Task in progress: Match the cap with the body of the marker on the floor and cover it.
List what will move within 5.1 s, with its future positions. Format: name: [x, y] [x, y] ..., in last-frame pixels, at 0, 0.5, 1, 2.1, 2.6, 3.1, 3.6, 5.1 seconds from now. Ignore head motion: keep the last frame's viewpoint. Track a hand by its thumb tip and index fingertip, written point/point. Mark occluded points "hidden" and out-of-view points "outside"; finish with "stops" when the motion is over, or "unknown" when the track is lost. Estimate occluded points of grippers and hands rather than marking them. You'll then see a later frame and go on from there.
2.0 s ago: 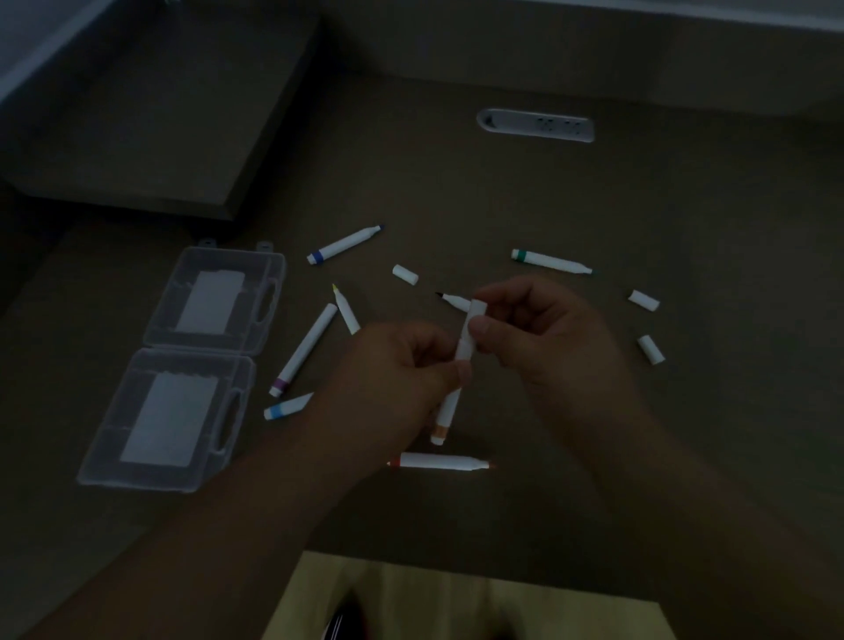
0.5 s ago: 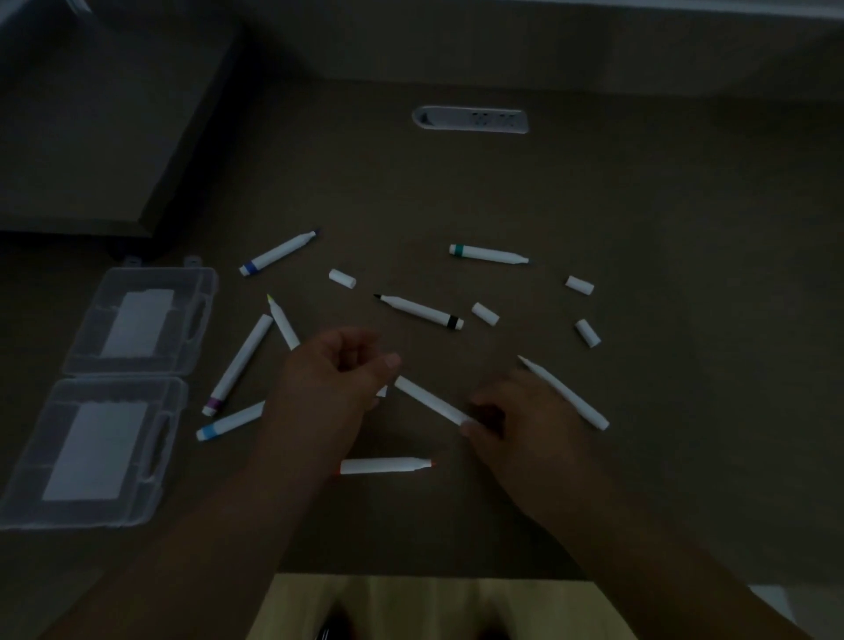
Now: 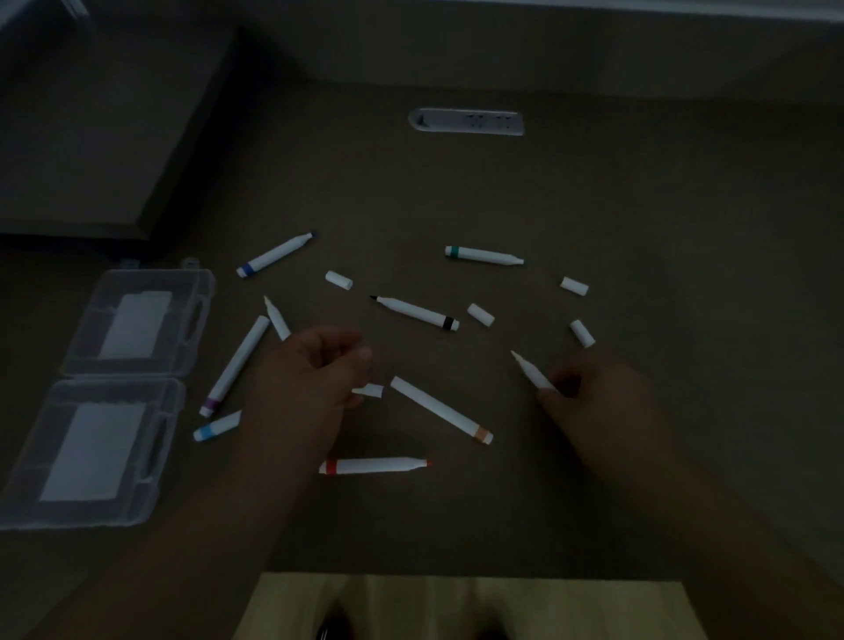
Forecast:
plain white marker: [538, 377] [453, 391] [420, 390] [438, 338] [438, 359] [453, 392] [453, 398] [455, 375]
plain white cap: [480, 314] [480, 314] [475, 311] [483, 358] [487, 337] [462, 309] [456, 331] hidden
left hand: [362, 348]/[360, 327] [449, 356]/[449, 350] [415, 356]/[419, 351] [440, 298]/[445, 301] [451, 322]/[452, 321] [475, 364]/[474, 355] [473, 366]/[454, 304] [268, 369]/[271, 364]
right hand: [536, 387]/[537, 378] [433, 381]/[441, 375] [468, 310]/[466, 299] [470, 365]/[469, 352] [477, 344]/[478, 322] [458, 311]/[455, 287] [452, 336]/[449, 311] [417, 322]/[426, 302]

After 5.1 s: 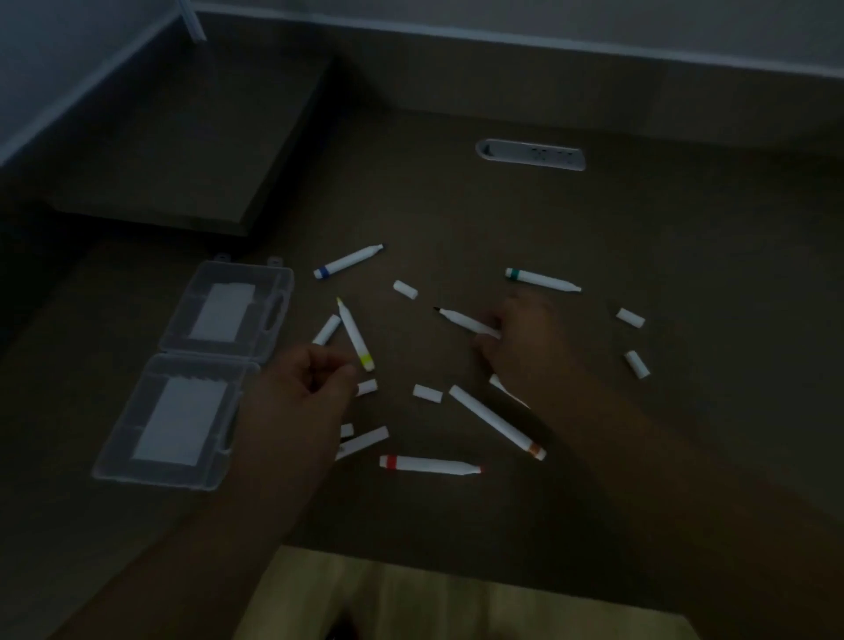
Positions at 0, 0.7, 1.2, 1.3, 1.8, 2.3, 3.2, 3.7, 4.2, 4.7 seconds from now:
white marker with black band: [472, 325] [325, 318] [293, 339] [293, 337] [319, 319] [369, 331] [414, 371] [388, 329] [418, 307] [424, 334]
white cap with black end: [405, 289] [405, 289] [403, 289] [399, 291] [366, 326] [418, 322] [430, 312] hidden hidden hidden
left hand: [350, 362]/[354, 357] [335, 298]/[345, 299] [315, 325]/[321, 327] [315, 325]/[321, 327] [330, 297]/[337, 301] [383, 311]/[390, 316] [439, 352]/[443, 355] [394, 307]/[395, 306] [330, 312]/[334, 298] [327, 420]/[336, 403]
right hand: [476, 335]/[485, 318] [357, 322]/[351, 316] [402, 293]/[406, 279] [395, 291]/[397, 278] [368, 334]/[354, 323] [415, 329]/[406, 309] [426, 322]/[423, 295] [431, 347]/[427, 326] [442, 334]/[442, 322] [453, 350]/[454, 341]

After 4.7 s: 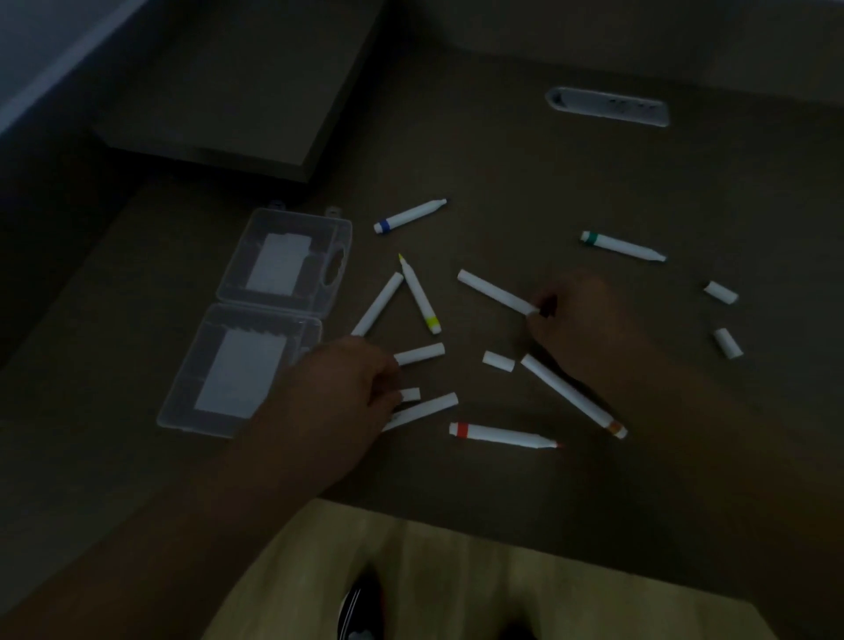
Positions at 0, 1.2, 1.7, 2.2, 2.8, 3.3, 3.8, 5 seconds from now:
white marker with black band: [505, 297] [512, 277] stops
white marker with green band: [622, 247] [622, 247] [632, 247] [628, 258] [637, 294] [626, 300] [600, 289] [493, 281]
white cap with green end: [728, 343] [728, 343] [728, 343] [734, 337] [731, 309] [698, 321] [665, 314] [559, 314]
left hand: [401, 382]/[409, 364] [522, 346]/[528, 335] [634, 253]/[630, 220] [637, 245]/[627, 244] [663, 282]/[677, 270] [648, 288]/[649, 283] [618, 275]/[620, 268] [500, 266]/[502, 265]
right hand: [529, 316]/[528, 307] [717, 312]/[715, 301] [749, 294]/[751, 281] [734, 337]/[749, 330] [725, 313]/[735, 306] [686, 330]/[702, 318] [653, 325]/[667, 309] [551, 332]/[561, 309]

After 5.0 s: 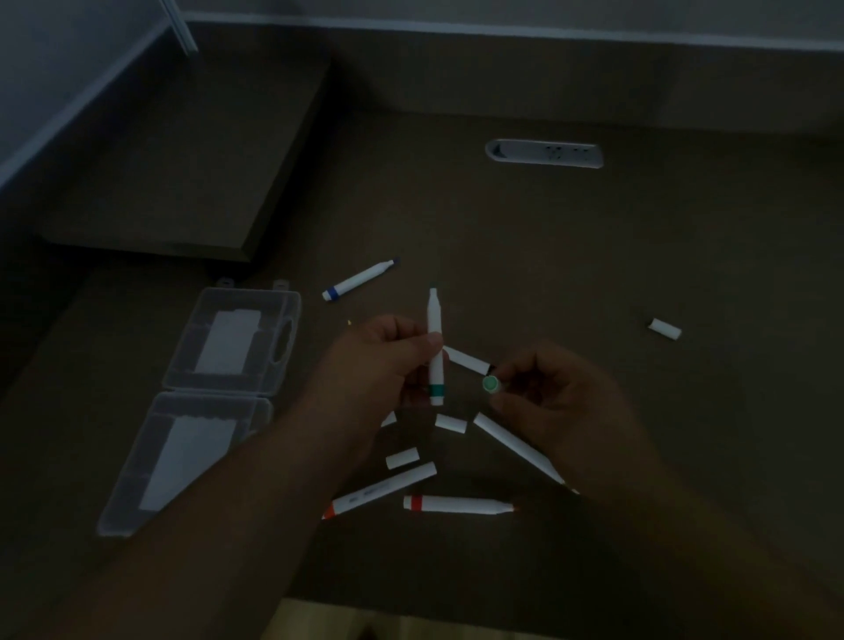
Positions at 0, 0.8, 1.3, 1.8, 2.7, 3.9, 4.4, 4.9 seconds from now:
white marker with green band: [435, 346] [528, 367] [550, 365] [551, 358] [325, 381] [577, 338] [601, 349] [555, 376]
white cap with green end: [492, 384] [617, 395] stops
white cap with red end: [665, 329] [664, 327] [643, 332] [609, 367] [473, 391] [675, 403] [711, 414] [599, 396]
left hand: [434, 336]/[439, 333] [512, 359]/[515, 355] [532, 358]/[533, 352] [535, 350]/[534, 342] [332, 361]/[339, 361] [545, 350]/[541, 337] [558, 359]/[551, 344] [516, 460]/[514, 435]
right hand: [490, 399]/[493, 378] [671, 328]/[679, 304] [644, 334]/[643, 324] [606, 377]/[614, 358] [468, 407]/[462, 388] [669, 416]/[680, 397] [710, 417]/[725, 409] [598, 406]/[603, 390]

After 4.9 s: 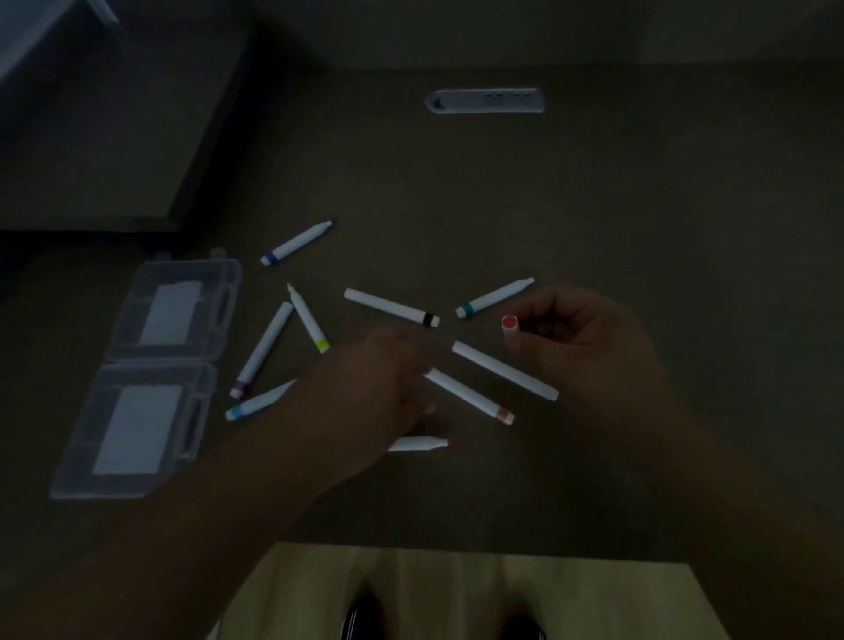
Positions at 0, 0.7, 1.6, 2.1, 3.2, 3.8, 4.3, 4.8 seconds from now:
white cap with red end: [510, 326] [458, 316] [460, 280] [429, 307] hidden hidden hidden hidden
white marker with red band: [417, 443] [403, 400] [419, 373] [419, 371] [391, 464] [395, 447] stops
white cap with yellow end: [335, 406] [335, 406] [335, 406] [335, 406] [335, 406] [335, 406] [330, 406] [308, 346]
left hand: [436, 395]/[438, 373] [404, 394]/[406, 385] [411, 368]/[430, 358] [419, 374]/[434, 366] [244, 311]/[254, 302] [250, 307]/[257, 296] [231, 309]/[240, 300] [222, 266]/[238, 253]
right hand: [505, 334]/[504, 316] [451, 323]/[451, 304] [457, 290]/[455, 262] [425, 311]/[423, 291] [383, 471]/[369, 457] [373, 444]/[359, 420] [326, 403]/[319, 394] [318, 356]/[299, 343]

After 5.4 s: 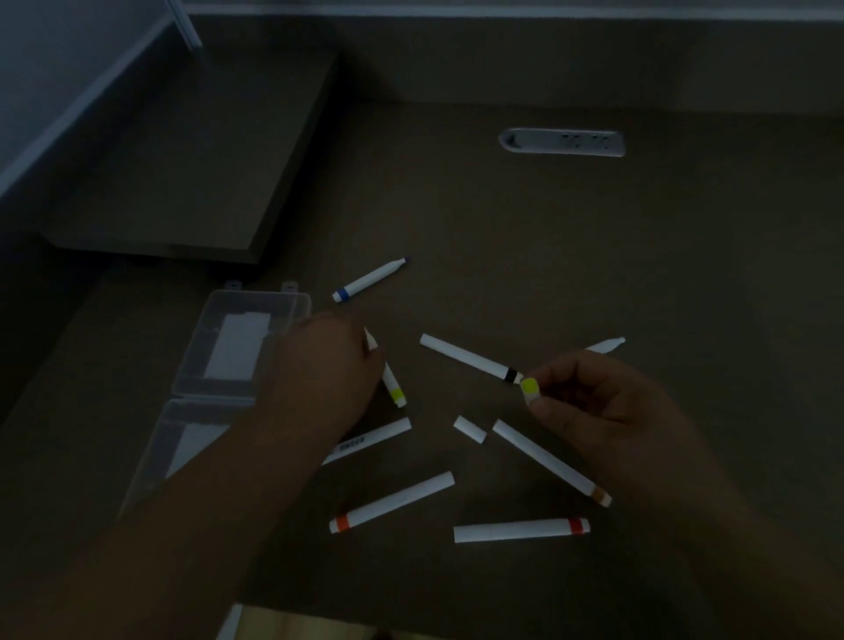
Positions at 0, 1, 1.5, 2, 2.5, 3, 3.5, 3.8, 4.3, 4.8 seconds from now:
white cap with yellow end: [530, 389] [520, 338] [497, 417] [549, 327] [536, 362] hidden hidden hidden hidden hidden
white marker with yellow band: [386, 371] [454, 360] [463, 355] [521, 449] [532, 452] [385, 346] [402, 371] [381, 390] stops
white cap with blue end: [470, 429] [470, 429] [470, 429] [470, 429] [470, 429] [470, 429] [469, 431] [467, 426] [512, 346] [527, 336]
white marker with dark blue band: [369, 280] [369, 280] [369, 280] [369, 280] [369, 280] [369, 280] [369, 280] [369, 280] [386, 266] [434, 284]
left hand: [377, 346]/[359, 345] [438, 343]/[462, 339] [449, 327]/[473, 331] [510, 418]/[522, 416] [519, 406]/[531, 410] [383, 357]/[374, 364] [388, 396]/[368, 390] [368, 343]/[349, 343] [371, 291]/[355, 281] [438, 273]/[442, 275]
right hand: [527, 397]/[523, 387] [518, 349]/[506, 313] [486, 431]/[487, 415] [545, 333]/[545, 299] [527, 371]/[530, 341] [552, 377]/[563, 337] [467, 428]/[461, 406] [458, 437]/[460, 408] [505, 355]/[505, 343] [530, 333]/[518, 326]

